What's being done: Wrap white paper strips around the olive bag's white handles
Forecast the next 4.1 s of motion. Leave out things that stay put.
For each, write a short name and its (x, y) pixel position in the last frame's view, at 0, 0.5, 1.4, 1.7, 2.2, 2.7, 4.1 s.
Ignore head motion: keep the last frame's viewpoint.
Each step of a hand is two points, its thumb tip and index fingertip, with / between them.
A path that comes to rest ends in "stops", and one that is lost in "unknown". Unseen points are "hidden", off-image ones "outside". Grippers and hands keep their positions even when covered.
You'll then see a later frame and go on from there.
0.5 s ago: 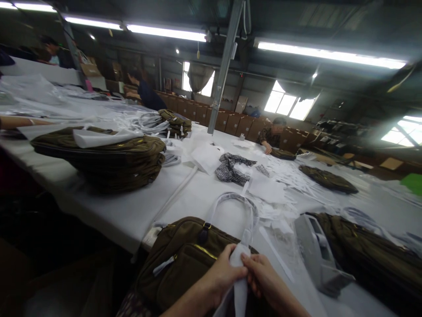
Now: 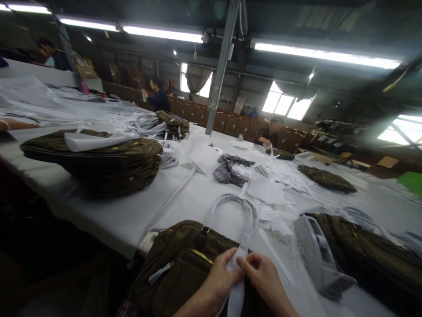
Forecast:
white paper wrapping sheet: (236, 282) (234, 280) (233, 276) (238, 270) (239, 269) (237, 268) (236, 283)
piece of clear tape: hidden hidden hidden hidden (336, 261) (350, 288) (237, 256)
left hand: (246, 275)/(239, 249) (247, 273)/(246, 270) (243, 266)/(242, 270) (245, 266)/(242, 269) (246, 266)/(242, 270) (245, 265)/(241, 270) (240, 264)/(241, 268)
right hand: (241, 257)/(244, 269) (239, 251)/(243, 262) (244, 250)/(247, 252) (331, 248)/(326, 252) (343, 263)/(340, 271) (354, 289)/(348, 300) (241, 256)/(245, 266)

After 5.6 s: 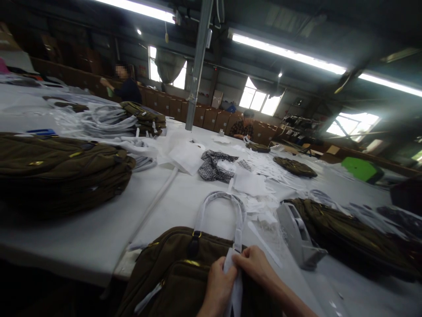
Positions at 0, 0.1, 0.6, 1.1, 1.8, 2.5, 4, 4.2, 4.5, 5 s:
white paper wrapping sheet: (234, 283) (233, 283) (226, 280) (227, 280) (230, 286) (229, 292) (227, 289) (226, 289) (226, 291) (227, 293)
right hand: (236, 256)/(242, 268) (236, 255)/(243, 269) (238, 253)/(242, 273) (237, 261)/(239, 277) (246, 267)/(243, 287) (226, 283)/(222, 302) (235, 289)/(232, 306) (231, 299)/(228, 304) (230, 310)/(222, 304) (222, 311)/(222, 300)

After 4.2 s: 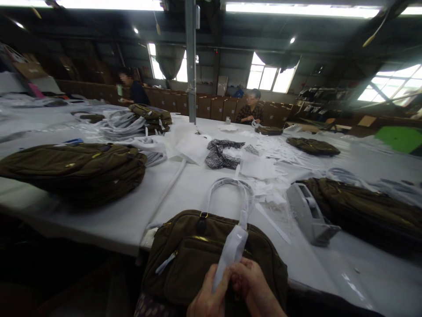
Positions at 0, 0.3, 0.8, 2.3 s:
white paper wrapping sheet: (229, 258) (229, 259) (230, 261) (226, 270)
left hand: (220, 292)/(227, 271) (223, 283)/(225, 268) (223, 283)/(218, 261) (221, 265)/(227, 279)
right hand: (232, 265)/(231, 269) (230, 273)/(225, 269) (225, 274)/(226, 266) (226, 262)/(227, 263)

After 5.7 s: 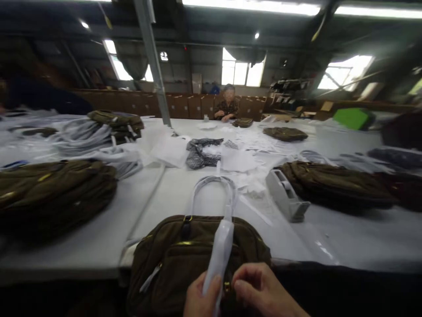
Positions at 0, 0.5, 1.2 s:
left hand: (221, 274)/(220, 285) (223, 279)/(224, 287) (227, 281)/(226, 287)
right hand: (235, 282)/(234, 289) (219, 273)/(226, 289) (224, 270)/(233, 267)

